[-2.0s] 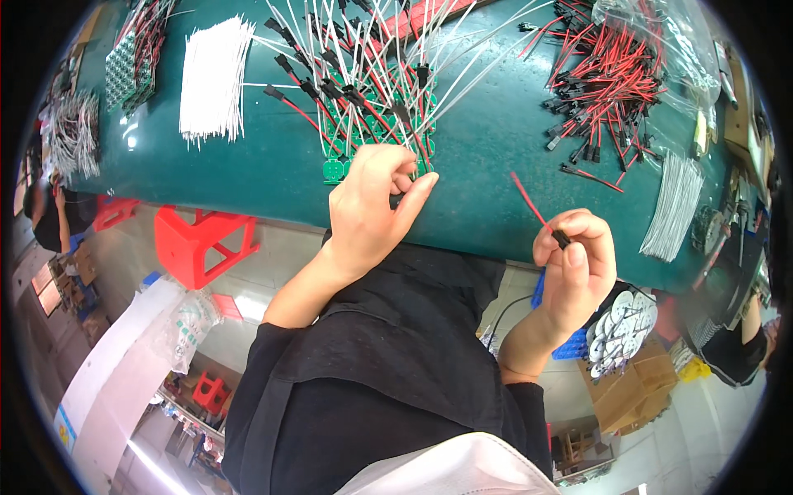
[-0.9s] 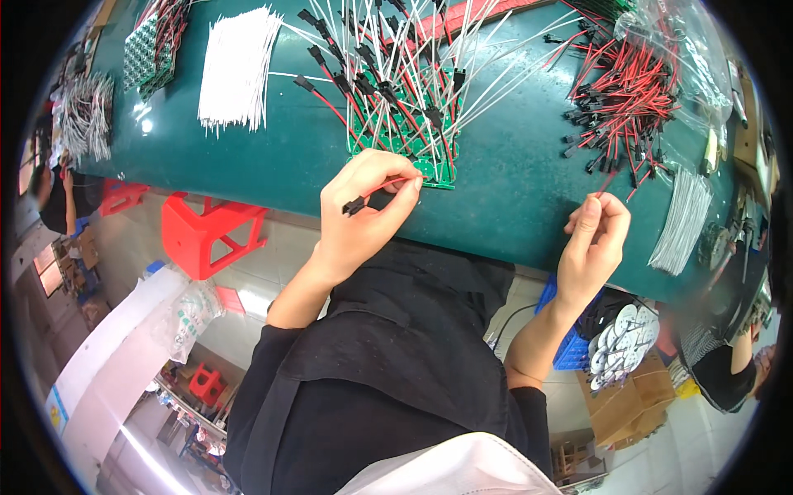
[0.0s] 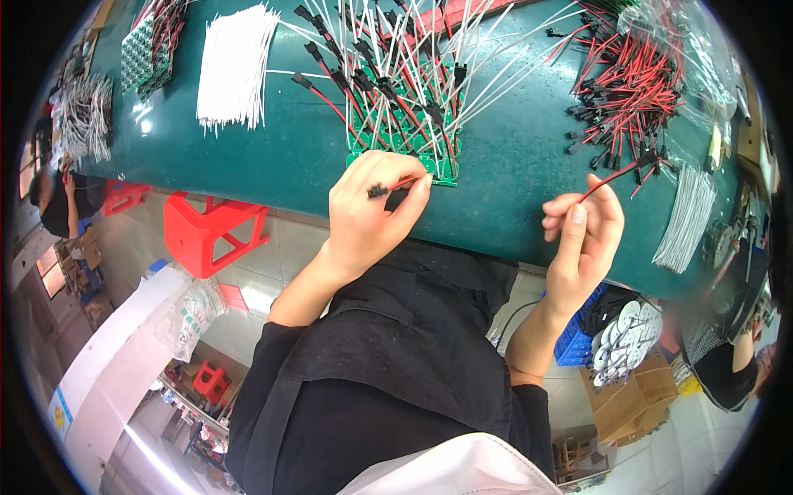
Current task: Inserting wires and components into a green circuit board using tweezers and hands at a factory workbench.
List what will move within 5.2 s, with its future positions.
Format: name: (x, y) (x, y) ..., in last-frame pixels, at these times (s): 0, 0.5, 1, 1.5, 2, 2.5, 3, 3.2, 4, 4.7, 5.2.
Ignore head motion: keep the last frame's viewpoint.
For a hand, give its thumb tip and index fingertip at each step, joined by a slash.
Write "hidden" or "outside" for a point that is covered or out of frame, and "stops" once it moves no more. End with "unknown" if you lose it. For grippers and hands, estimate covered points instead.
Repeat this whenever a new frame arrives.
red and black connector wire: (399, 184) (415, 131) (415, 131) (415, 131) (415, 131) (415, 131) (415, 131) (415, 131) (415, 131) (415, 131) hidden
red and black connector wire: (611, 177) (402, 193) (365, 176) (359, 182) (370, 178) (364, 183) (372, 149) (375, 135) (375, 135) (375, 135) hidden
red and black connector wire: hidden hidden hidden (614, 213) (580, 200) (605, 211) (615, 211) (543, 212) (333, 178) (352, 181) (372, 136)
red and black connector wire: hidden hidden hidden (567, 160) (567, 160) (567, 160) (567, 160) (567, 160) (567, 160) (573, 188) hidden
left hand: (422, 176)/(418, 173) (446, 234)/(443, 200) (397, 174)/(396, 165) (392, 176)/(390, 167) (395, 174)/(393, 169) (395, 176)/(391, 169) (405, 171)/(385, 156) (406, 180)/(385, 159) (374, 178)/(367, 170) (379, 176)/(374, 168) (389, 166)/(373, 152)
right hand: (577, 205)/(589, 176) (461, 227)/(467, 216) (591, 166)/(581, 135) (606, 205)/(624, 189) (559, 193)/(565, 183) (577, 208)/(576, 191) (576, 215)/(581, 190) (508, 235)/(515, 224) (568, 191)/(556, 150) (585, 186)/(585, 170) (597, 180)/(602, 172)

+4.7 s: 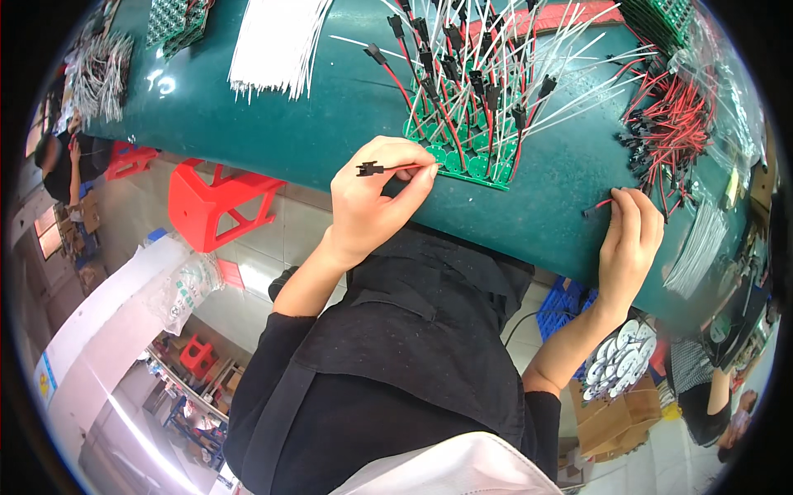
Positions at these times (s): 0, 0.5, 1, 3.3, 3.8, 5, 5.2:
red and black connector wire: (398, 167) (421, 123) hidden hidden hidden (434, 131) (434, 131)
red and black connector wire: (605, 203) hidden hidden (443, 188) (386, 167) (370, 161) (372, 170)
left hand: (425, 166)/(424, 157) (437, 157)/(424, 141) (452, 165)/(430, 158) (405, 188)/(421, 190) (395, 181)/(396, 178) (406, 162)/(404, 155) (405, 167)/(404, 159)
right hand: (615, 203)/(618, 188) (632, 200)/(636, 193) (635, 215)/(641, 201) (472, 206)/(472, 204) (436, 197)/(438, 197) (516, 202)/(519, 192) (515, 203)/(518, 193)

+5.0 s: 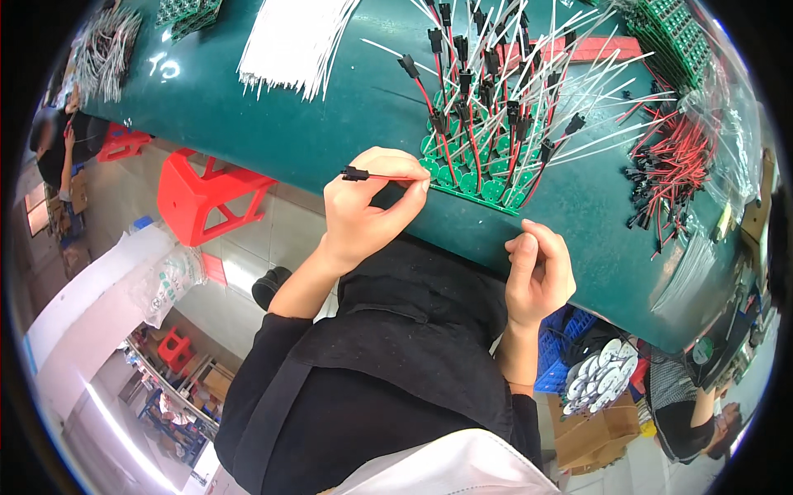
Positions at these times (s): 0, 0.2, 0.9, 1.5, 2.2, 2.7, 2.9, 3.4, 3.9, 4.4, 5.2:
red and black connector wire: (385, 177) (387, 186) (399, 168) (431, 146) hidden hidden hidden hidden hidden hidden hidden
small bunch of white wires: hidden hidden hidden hidden hidden (274, 47) (286, 79) (335, 176) (373, 188) (376, 189) (419, 199)
small bunch of grey wires: hidden hidden hidden hidden hidden (697, 316) (672, 328) (584, 271) (525, 219) (506, 208) (536, 222)
left hand: (421, 181)/(421, 175) (419, 186)/(420, 179) (425, 180)/(423, 172) (437, 182)/(424, 151) (300, 40)/(290, 37) (282, 34)/(285, 38) (301, 92)/(298, 70) (386, 181)/(392, 165) (419, 188)/(420, 175) (419, 190)/(422, 174) (433, 193)/(441, 167)
right hand: (523, 231)/(528, 222) (523, 232)/(528, 223) (551, 251)/(555, 243) (676, 287)/(680, 289) (690, 305)/(692, 305) (689, 315)/(690, 311) (652, 314)/(658, 305) (535, 248)/(545, 237) (456, 203)/(467, 194) (451, 199)/(462, 186) (482, 206)/(492, 196)

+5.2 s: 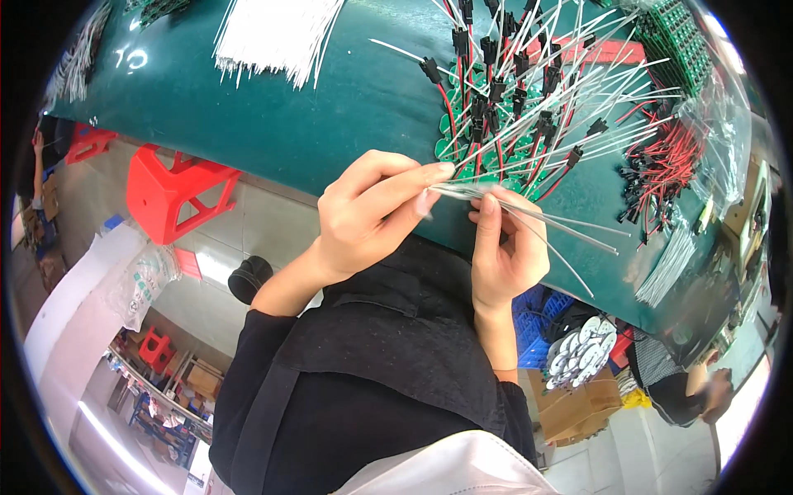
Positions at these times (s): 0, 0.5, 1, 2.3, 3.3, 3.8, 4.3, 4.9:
small bunch of white wires: (419, 196) (398, 209) (399, 202) (433, 223) (454, 209) (447, 204) (470, 175) (267, 93)
small bunch of grey wires: (535, 217) (520, 213) (559, 226) (572, 226) (559, 222) (579, 244) (596, 255) hidden
left hand: (432, 188)/(444, 163) (442, 194)/(441, 184) (440, 191)/(441, 182) (465, 198)/(465, 189) (485, 205)/(489, 190) (484, 198)/(487, 188) (490, 199)/(493, 163) (339, 145)/(294, 52)
right hand: (480, 199)/(491, 190) (471, 195)/(484, 186) (510, 207)/(520, 197) (514, 206)/(530, 201) (511, 205)/(530, 195) (532, 214)/(551, 206) (551, 227)/(569, 218) (654, 291)/(663, 284)

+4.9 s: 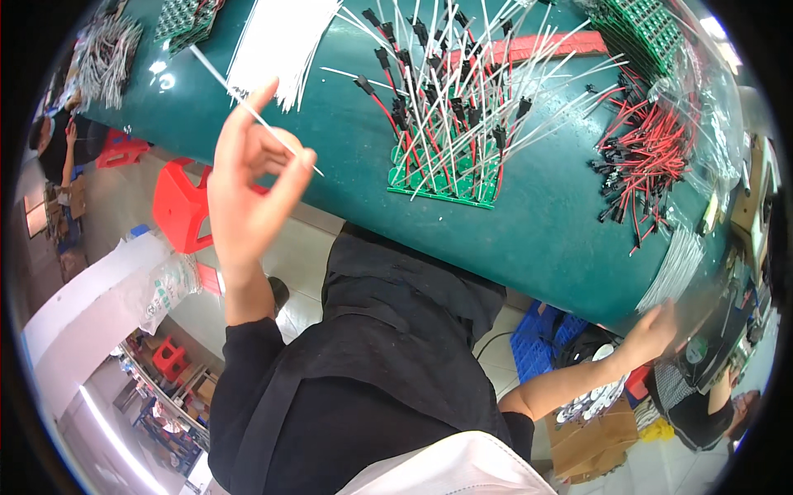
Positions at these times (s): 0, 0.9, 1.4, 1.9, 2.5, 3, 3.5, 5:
small bunch of white wires: (254, 113) (374, 193) (423, 229) (330, 205) (356, 193) hidden hidden hidden
long red bar: (533, 48) (533, 48) (533, 48) (533, 48) (533, 48) (533, 48) (533, 48) (521, 31)
left hand: (308, 152)/(274, 82) (385, 222)/(384, 215) (397, 289)/(402, 271) (384, 199)/(383, 187) (395, 186)/(393, 179) (412, 182)/(409, 151) (377, 194)/(370, 173) (394, 178)/(382, 168)
right hand: (661, 305)/(671, 296) (419, 200)/(430, 207) (399, 301)/(411, 302) (487, 227)/(496, 235) (490, 222)/(496, 230) (445, 219)/(457, 215) (553, 337)/(551, 315) (558, 51)/(560, 25)

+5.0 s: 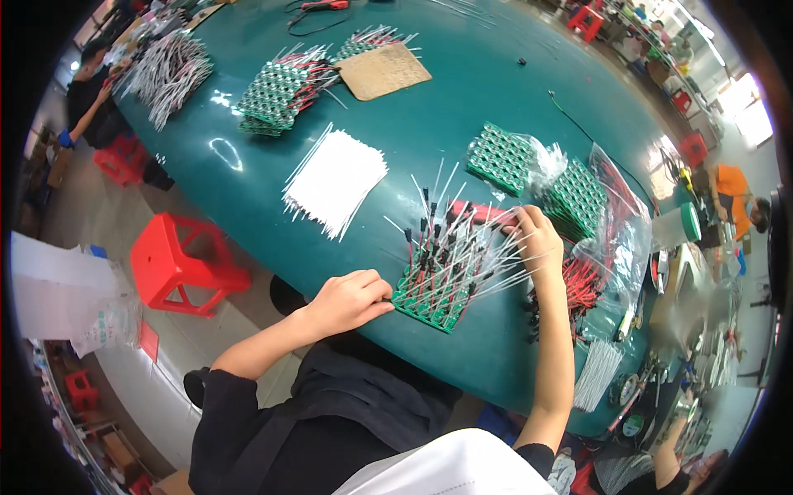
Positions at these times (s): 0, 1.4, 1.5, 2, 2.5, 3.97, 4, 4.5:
green circuit board panel with wires: (437, 292) (437, 292) (437, 292) (437, 292) hidden (405, 289) stops
brown cardboard sheet: (383, 72) outside (403, 4) (457, 359) (448, 271) (417, 244) (418, 246) (430, 250)
left hand: (389, 307)/(383, 298) outside outside (395, 365)/(397, 348) (407, 251)/(396, 242) (391, 329)/(405, 322) (390, 330)/(406, 323) (391, 332)/(408, 328)
right hand: (512, 228)/(516, 209) (492, 374)/(487, 368) (495, 374)/(493, 366) (493, 381)/(494, 374) (482, 281)/(488, 280) (462, 293)/(453, 287) (462, 294)/(452, 288) (476, 302)/(445, 294)

